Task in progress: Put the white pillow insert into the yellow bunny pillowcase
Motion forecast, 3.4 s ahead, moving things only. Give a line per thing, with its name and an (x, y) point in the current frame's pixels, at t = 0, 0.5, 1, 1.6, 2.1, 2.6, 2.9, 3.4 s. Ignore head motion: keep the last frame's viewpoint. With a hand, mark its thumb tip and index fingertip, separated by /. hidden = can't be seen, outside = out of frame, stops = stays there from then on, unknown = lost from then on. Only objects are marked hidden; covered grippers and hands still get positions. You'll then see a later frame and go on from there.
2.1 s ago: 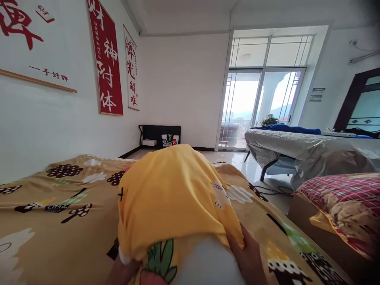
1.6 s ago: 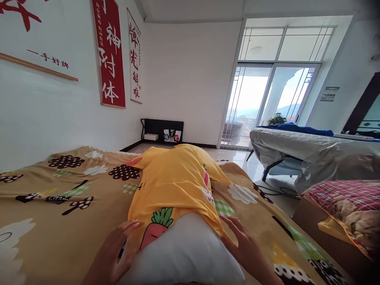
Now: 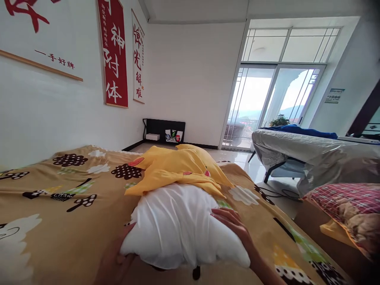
white pillow insert: (181, 226) (182, 236) (182, 246) (180, 245) (179, 240) (179, 233) (177, 231) (176, 226)
yellow bunny pillowcase: (175, 173) (175, 173) (175, 173) (175, 173) (175, 173) (177, 188) (177, 186) (182, 184)

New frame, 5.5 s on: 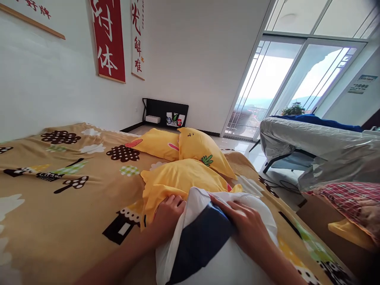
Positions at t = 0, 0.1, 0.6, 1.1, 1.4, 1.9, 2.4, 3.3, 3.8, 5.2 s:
white pillow insert: (217, 237) (219, 248) (214, 263) (212, 246) (215, 231) (221, 251) (219, 261) (225, 237) (239, 251) (276, 245)
yellow bunny pillowcase: hidden (184, 185) (191, 184) (181, 186) (175, 187) (185, 186) (193, 188) (190, 191) (203, 191) (203, 195)
right hand: (231, 214)/(207, 193) (239, 237)/(212, 210) (215, 226)/(197, 210) (213, 208)/(200, 202) (226, 198)/(213, 183) (233, 242)/(225, 222) outside/(191, 240) (229, 206)/(222, 202) (257, 221)/(251, 209) (232, 259)/(235, 254)

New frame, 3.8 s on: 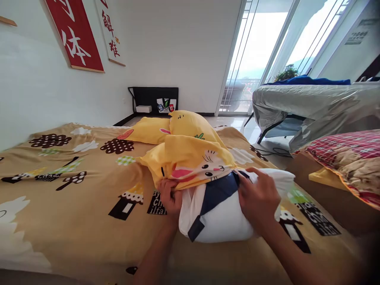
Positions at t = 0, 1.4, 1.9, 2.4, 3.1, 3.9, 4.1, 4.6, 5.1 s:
white pillow insert: (224, 206) (251, 193) (248, 191) (258, 194) (202, 187) (202, 184) (197, 189) (185, 195) (172, 185)
yellow bunny pillowcase: (187, 162) (188, 165) (182, 158) (129, 119) (132, 146) (126, 143) (122, 148) (102, 141) (86, 140)
left hand: (174, 189)/(177, 189) (183, 196)/(189, 198) (180, 188)/(185, 198) (283, 162)/(272, 178) (198, 142)/(200, 141) (185, 144)/(187, 147) (161, 149)/(166, 156) (179, 136)/(183, 135) (173, 150)/(176, 144)
right hand: (239, 180)/(235, 171) (217, 212)/(219, 207) (190, 207)/(182, 201) (187, 190)/(188, 177) (181, 165)/(183, 150) (177, 178)/(171, 163) (217, 181)/(232, 162) (171, 200)/(191, 174) (160, 167)/(168, 148)

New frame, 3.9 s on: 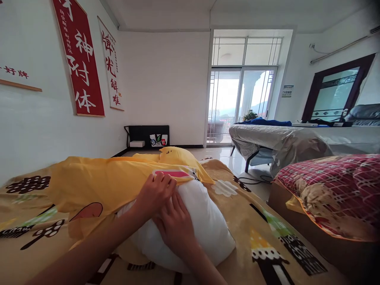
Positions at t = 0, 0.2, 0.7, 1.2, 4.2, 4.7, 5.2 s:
white pillow insert: (181, 222) (177, 228) (163, 234) (153, 225) hidden (161, 258) (162, 229)
yellow bunny pillowcase: (116, 186) (112, 191) (99, 189) (87, 189) (200, 192) (202, 195) (196, 177)
left hand: (164, 184)/(166, 186) (144, 189)/(148, 195) (155, 180)/(159, 178) (152, 191)/(155, 185) (158, 222)/(164, 216) (156, 209)/(158, 211) (148, 201)/(144, 205)
right hand: (159, 218)/(154, 202) (195, 217)/(206, 197) (150, 242)/(170, 212) (143, 207)/(151, 187) unknown

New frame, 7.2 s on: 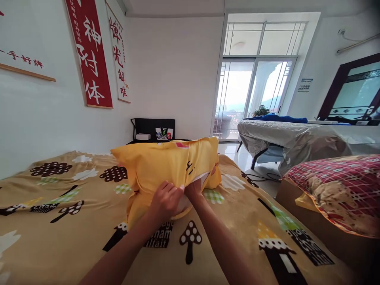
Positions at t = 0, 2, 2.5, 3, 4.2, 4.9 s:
white pillow insert: (185, 199) (165, 200) (160, 198) (153, 192) (163, 194) (168, 197)
yellow bunny pillowcase: (169, 174) (184, 231) (172, 231) (171, 219) (174, 224) (179, 227)
left hand: (182, 193)/(184, 195) (107, 198)/(114, 205) (102, 213)/(104, 215) (90, 181)/(89, 184) (128, 194)/(123, 202) (127, 195)/(129, 198)

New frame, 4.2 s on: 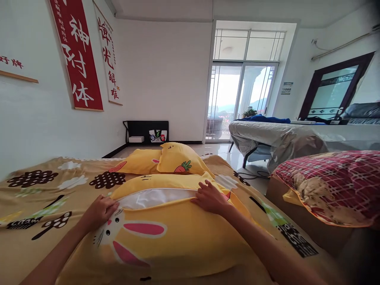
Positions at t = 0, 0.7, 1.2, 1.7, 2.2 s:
white pillow insert: (157, 199) (163, 202) (165, 190) (155, 187) (155, 170)
yellow bunny pillowcase: (169, 230) (174, 232) (169, 217) (165, 227) (165, 217)
left hand: (120, 202)/(115, 210) (120, 203)/(122, 206) (127, 172)/(122, 180) (125, 186)/(112, 204) (120, 171)/(106, 184)
right hand: (192, 197)/(199, 200) (208, 196)/(208, 198) (208, 179)/(211, 183) (196, 171)/(203, 178) (195, 172)/(202, 180)

